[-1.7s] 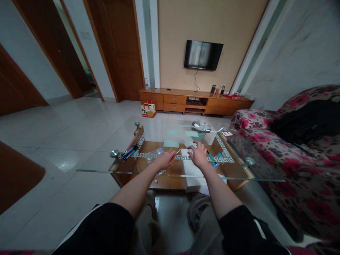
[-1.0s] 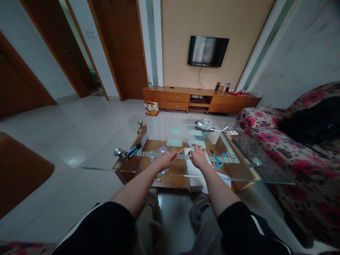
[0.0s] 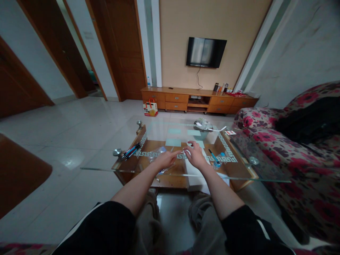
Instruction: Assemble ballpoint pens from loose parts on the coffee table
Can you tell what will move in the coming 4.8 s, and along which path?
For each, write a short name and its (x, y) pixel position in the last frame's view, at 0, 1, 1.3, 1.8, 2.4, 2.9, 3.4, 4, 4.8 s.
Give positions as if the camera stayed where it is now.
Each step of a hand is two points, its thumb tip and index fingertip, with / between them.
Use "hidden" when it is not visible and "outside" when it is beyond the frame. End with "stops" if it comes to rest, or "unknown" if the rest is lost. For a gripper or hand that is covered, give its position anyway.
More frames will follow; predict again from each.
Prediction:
thin white ink refill: (181, 151) (181, 150) (181, 150) (179, 147) (185, 146) (182, 158) hidden hidden hidden
left hand: (176, 157)/(180, 152) (176, 157)/(176, 157) (176, 157)/(178, 155) (176, 156)/(179, 155) (177, 160)/(179, 159) (175, 159)/(177, 159) (174, 158)/(179, 155) (175, 156)/(178, 155) (176, 156)/(180, 155)
right hand: (186, 152)/(185, 150) (192, 148)/(191, 147) (189, 150)/(188, 149) (187, 152)/(185, 147) (185, 156)/(181, 148) (184, 160)/(183, 160) (186, 161)/(184, 160) (185, 152)/(182, 155) (182, 158)/(180, 155)

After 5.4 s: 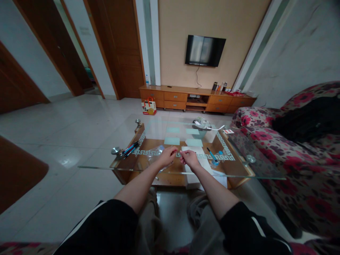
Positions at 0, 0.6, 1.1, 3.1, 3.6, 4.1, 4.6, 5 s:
right hand: (180, 152)/(182, 154) (182, 155)/(181, 155) (184, 156)/(182, 156) (182, 154)/(181, 157) (182, 153)/(181, 155) (198, 145)/(195, 147) (200, 147)/(198, 149) (201, 147)/(199, 149)

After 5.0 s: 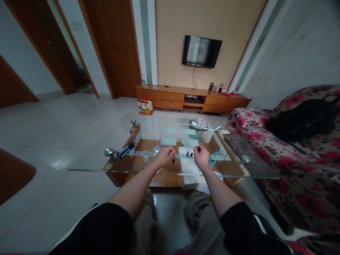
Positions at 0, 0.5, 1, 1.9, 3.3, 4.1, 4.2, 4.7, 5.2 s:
red pen barrel: (174, 158) (174, 158) (173, 158) (172, 155) (173, 155) (175, 156) (175, 156) (175, 154) (172, 150)
left hand: (174, 152)/(174, 154) (172, 155)/(172, 156) (173, 158)/(174, 155) (172, 154)/(173, 147) (175, 156)/(175, 150) (177, 157)/(178, 155) (178, 157)/(178, 155) (179, 154)/(179, 153) (175, 150)/(174, 150)
right hand: (197, 148)/(195, 149) (196, 148)/(194, 149) (192, 148)/(191, 149) (178, 158)/(175, 155) (180, 152)/(178, 150) (180, 150)/(178, 149) (180, 150)/(178, 149) (180, 150)/(177, 150) (189, 147)/(186, 145)

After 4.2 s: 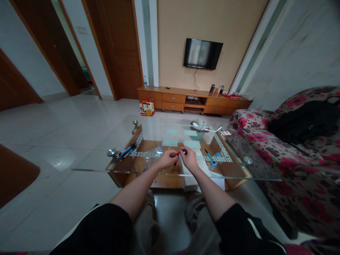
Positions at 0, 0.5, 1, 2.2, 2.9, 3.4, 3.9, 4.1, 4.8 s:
red pen barrel: (177, 157) (177, 155) (173, 151) (173, 151) (173, 151) (173, 151) (174, 151) (176, 152) (177, 153)
thin white ink refill: hidden hidden hidden (182, 163) (185, 159) (186, 156) (187, 149) (187, 149) (189, 150)
left hand: (179, 158)/(180, 156) (180, 155)/(181, 154) (176, 151)/(176, 151) (175, 150)/(175, 147) (175, 150)/(174, 145) (175, 150)/(174, 145) (178, 152)/(176, 151) (179, 154)/(177, 155) (180, 156)/(179, 158)
right hand: (181, 151)/(180, 150) (181, 151)/(179, 151) (191, 148)/(188, 146) (185, 161)/(183, 160) (186, 165)/(186, 165) (182, 162)/(185, 163) (184, 151)/(188, 148) (187, 147)/(190, 148) (189, 146)/(192, 146)

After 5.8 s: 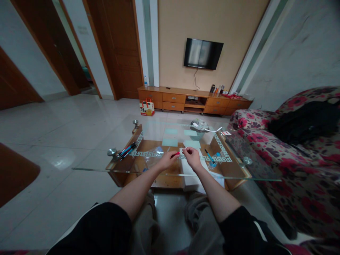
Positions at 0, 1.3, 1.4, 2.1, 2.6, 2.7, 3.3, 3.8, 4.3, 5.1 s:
thin white ink refill: (184, 150) (182, 151) (182, 151) (182, 149) (178, 146) stops
left hand: (180, 155)/(178, 159) (179, 155)/(179, 157) (178, 155)/(179, 157) (181, 156)/(181, 156) (181, 156)/(181, 148) (180, 155)/(180, 149) stops
right hand: (184, 149)/(184, 152) (182, 151)/(182, 154) (181, 150)/(182, 154) (181, 150)/(180, 153) (187, 147)/(184, 149) (191, 146)/(188, 147) (186, 158)/(184, 154) (186, 158)/(184, 155) (185, 158)/(185, 156) (185, 150)/(184, 150)

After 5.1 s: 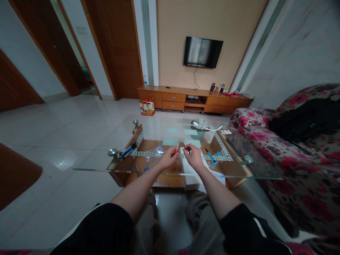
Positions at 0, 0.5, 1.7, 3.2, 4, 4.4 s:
thin white ink refill: (178, 146) (180, 152) stops
small pen tip cone: (185, 149) (187, 146) (186, 146) (194, 141) (200, 143) (200, 144)
right hand: (185, 150)/(185, 150) (189, 146)/(188, 146) (188, 147)/(187, 145) (193, 144)/(194, 141) (201, 145)/(200, 143) (201, 146)/(200, 144)

